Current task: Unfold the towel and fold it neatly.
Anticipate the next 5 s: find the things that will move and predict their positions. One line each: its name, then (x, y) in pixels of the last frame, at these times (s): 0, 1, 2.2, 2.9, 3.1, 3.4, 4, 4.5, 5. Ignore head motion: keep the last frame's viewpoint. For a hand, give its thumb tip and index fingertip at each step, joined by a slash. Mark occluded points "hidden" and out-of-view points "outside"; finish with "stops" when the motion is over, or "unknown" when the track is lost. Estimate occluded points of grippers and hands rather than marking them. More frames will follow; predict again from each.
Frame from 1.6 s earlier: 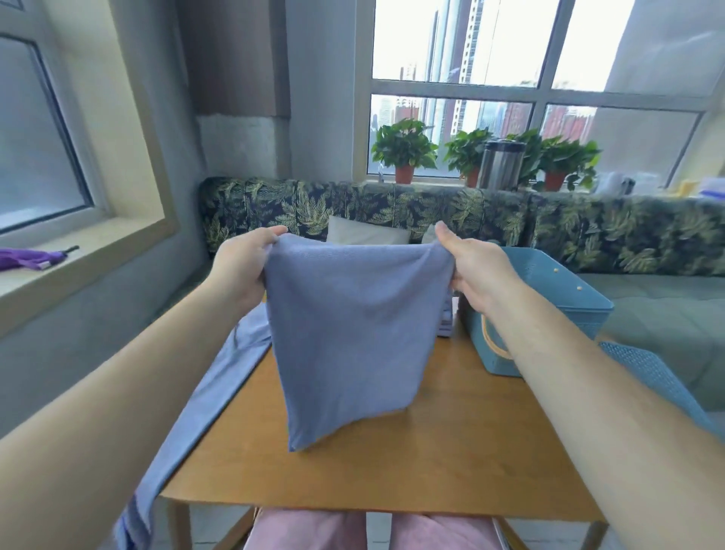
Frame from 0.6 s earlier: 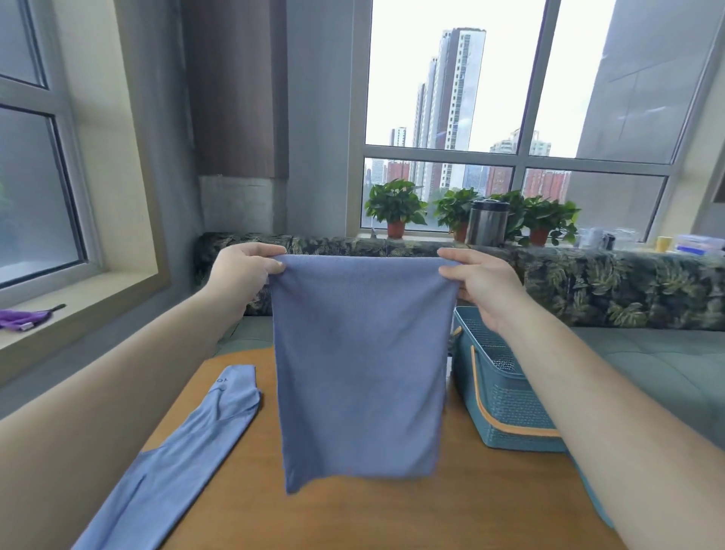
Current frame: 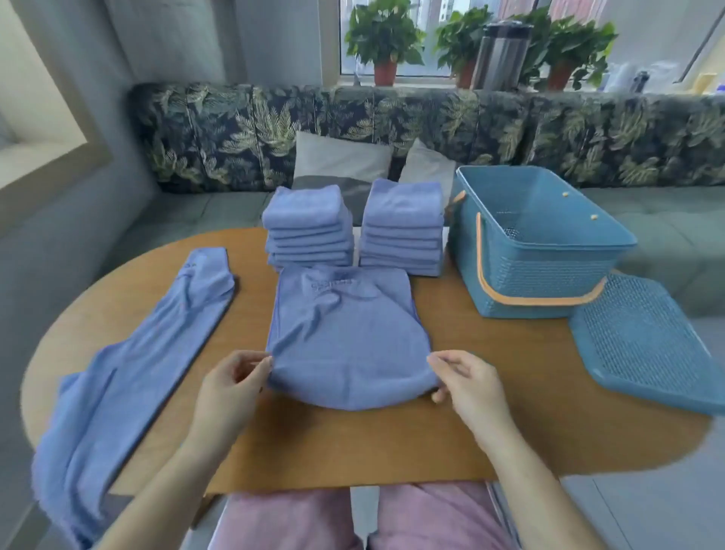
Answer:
blue Yoga Fitness towel: (349, 340) (347, 355) (351, 401) (352, 394) stops
left hand: (268, 361)/(272, 363) (332, 381)/(330, 355) (304, 321)/(300, 312) (295, 318)/(293, 311) (296, 318)/(296, 307) (294, 319)/(295, 310) (293, 320)/(291, 314) (284, 307)/(287, 299) (286, 293)/(283, 295)
right hand: (433, 360)/(431, 361) (374, 376)/(374, 349) (397, 315)/(400, 302) (402, 312)/(402, 298) (404, 311)/(400, 303) (402, 301)/(401, 300) (403, 302)/(401, 300) (403, 300)/(404, 301) (406, 292)/(409, 296)

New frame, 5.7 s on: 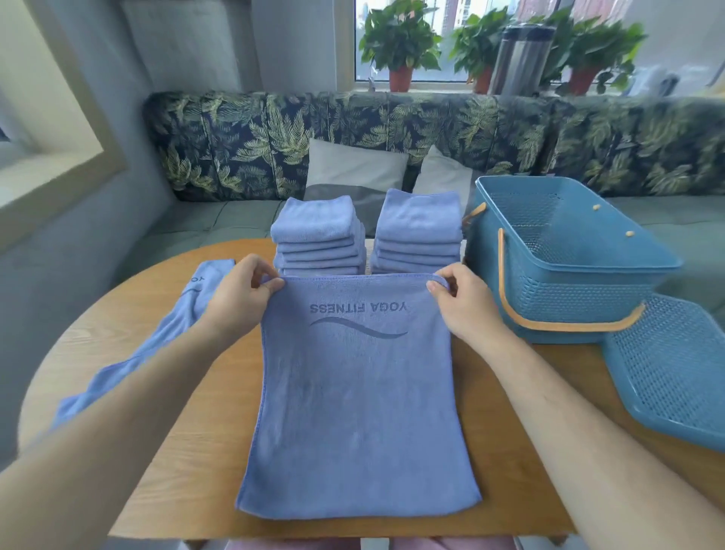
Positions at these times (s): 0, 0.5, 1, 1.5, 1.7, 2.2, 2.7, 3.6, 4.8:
blue Yoga Fitness towel: (358, 391) (351, 250) (350, 353) (356, 404) (358, 380) (358, 366) (368, 364) (360, 361) (372, 402)
left hand: (278, 280)/(274, 280) (233, 143)/(225, 146) (233, 357)/(234, 364) (258, 384)/(255, 388) (275, 328)/(273, 331) (290, 321)/(288, 320) (325, 320)/(327, 307) (345, 357)/(336, 331) (359, 511)/(365, 449)
right hand: (432, 284)/(434, 285) (459, 154)/(459, 146) (459, 382)/(454, 377) (453, 394)/(450, 393) (442, 342)/(440, 344) (428, 326)/(429, 316) (417, 318)/(415, 310) (369, 356)/(372, 326) (408, 515)/(403, 459)

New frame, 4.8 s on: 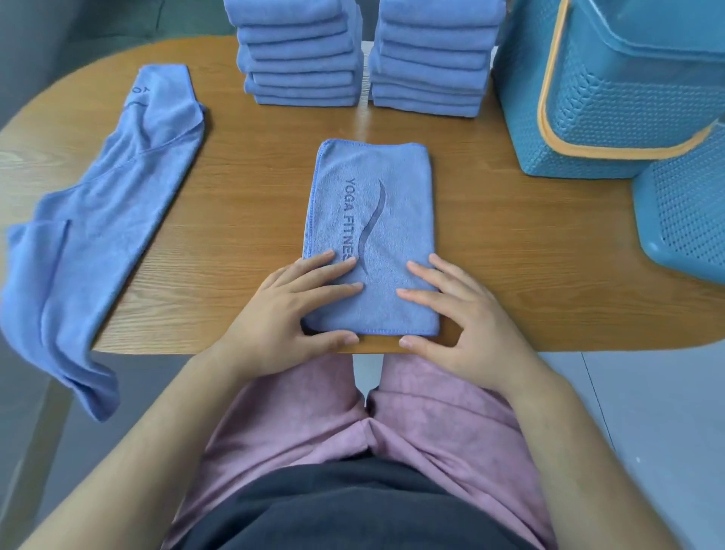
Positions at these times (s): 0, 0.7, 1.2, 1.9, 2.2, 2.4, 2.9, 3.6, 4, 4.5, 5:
blue Yoga Fitness towel: (370, 236) (371, 238) (376, 234) (386, 231) (383, 235) (388, 234) (350, 71) outside outside outside outside
blue Yoga Fitness towel: (96, 227) (96, 227) (96, 227) (96, 227) (96, 227) (96, 227) (96, 227) (96, 227) (96, 227) (96, 227) (129, 234)
left hand: (355, 335)/(361, 283) (344, 305)/(344, 294) (323, 299)/(330, 282) (346, 190)/(337, 178) (364, 248)/(348, 212) (355, 248)/(352, 211) (302, 80)/(305, 35) outside outside (149, 84)/(156, 77) (145, 232)/(138, 206)
right hand: (403, 339)/(402, 292) (433, 332)/(405, 302) (440, 284)/(428, 278) (428, 233)/(439, 205) (410, 255)/(420, 223) (413, 257)/(421, 221) (397, 82)/(393, 31) outside outside (186, 95)/(184, 88) (164, 219)/(160, 187)

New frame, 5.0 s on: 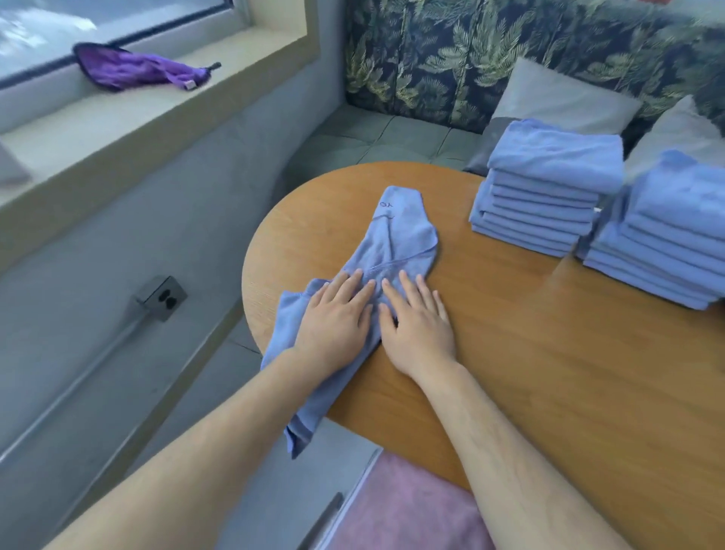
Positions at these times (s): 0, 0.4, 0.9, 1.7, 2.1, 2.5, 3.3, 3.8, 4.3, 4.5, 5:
blue Yoga Fitness towel: (351, 306) (451, 355) (534, 381) (502, 394) (511, 398) (532, 422) (544, 450) (513, 437) (599, 436) outside hidden
left hand: (364, 310)/(366, 287) (459, 359)/(463, 345) (588, 428)/(586, 430) (518, 310)/(499, 310) (510, 335)/(500, 333) (570, 382)/(562, 389) (572, 362)/(551, 371) (472, 321)/(460, 330) (525, 193)/(523, 214) (623, 31)/(606, 79) unknown
right hand: (383, 306)/(386, 277) (481, 362)/(478, 339) (598, 379)/(589, 387) (620, 366)/(611, 371) (579, 381)/(608, 368) (570, 365)/(576, 360) (590, 362)/(593, 342) (641, 395)/(660, 439) outside outside unknown

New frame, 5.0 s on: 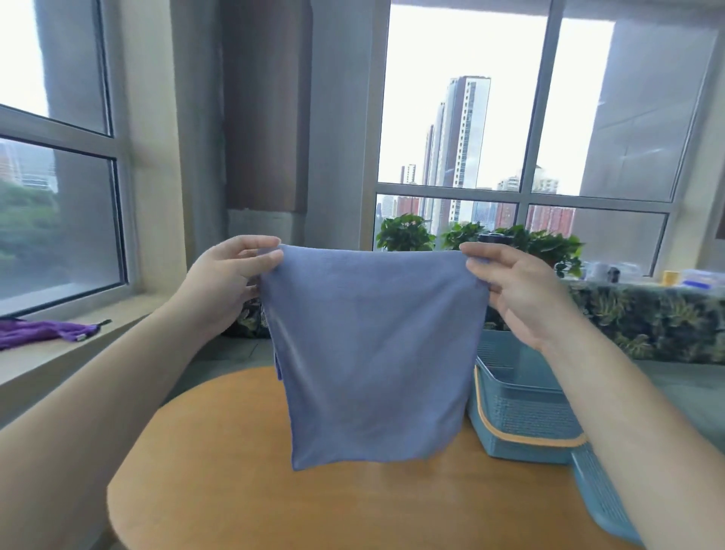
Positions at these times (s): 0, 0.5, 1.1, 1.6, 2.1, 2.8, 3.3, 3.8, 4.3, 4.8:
blue Yoga Fitness towel: (374, 352) (362, 418) (378, 412) (369, 477) (367, 497) (370, 519) (373, 541) outside stops
left hand: (281, 257)/(281, 247) (297, 296)/(291, 302) (305, 396)/(298, 405) (302, 500)/(289, 514) (302, 494)/(289, 544) outside/(345, 517) (350, 503)/(351, 489) (353, 491)/(345, 487) (348, 497)/(327, 492) (318, 482)/(317, 484)
right hand: (466, 265)/(460, 252) (446, 316)/(446, 318) (452, 413)/(447, 412) (452, 513)/(452, 517) (440, 517)/outside outside/(395, 527) (402, 509)/(398, 496) (403, 492)/(408, 493) (424, 500)/(430, 495) (431, 478)/(443, 484)

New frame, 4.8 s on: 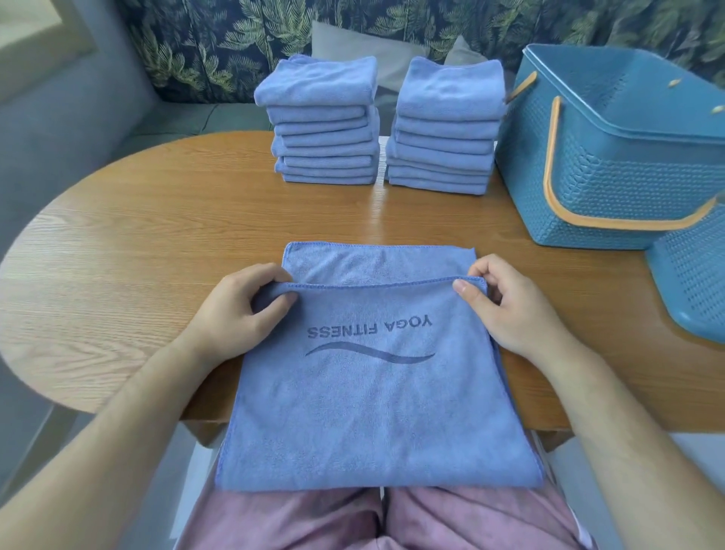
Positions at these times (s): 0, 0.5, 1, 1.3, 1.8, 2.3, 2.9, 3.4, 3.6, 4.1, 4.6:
blue Yoga Fitness towel: (376, 369) (376, 379) (375, 372) (374, 373) (374, 371) (372, 370) (363, 239) (335, 183) (337, 171) (363, 183) (371, 323)
left hand: (290, 295)/(290, 296) (282, 292)/(283, 286) (281, 278)/(282, 269) (277, 277)/(277, 275) (275, 277)/(271, 276) (271, 276)/(270, 274) (175, 75)/(165, 54) outside outside (205, 172)/(203, 173) (231, 311)/(231, 312)
right hand: (459, 283)/(474, 288) (462, 290)/(469, 289) (458, 276)/(465, 280) (455, 276)/(454, 280) (461, 276)/(458, 277) (459, 275)/(453, 276) (560, 96)/(585, 65) outside outside (510, 195)/(508, 193) (521, 341)/(512, 359)

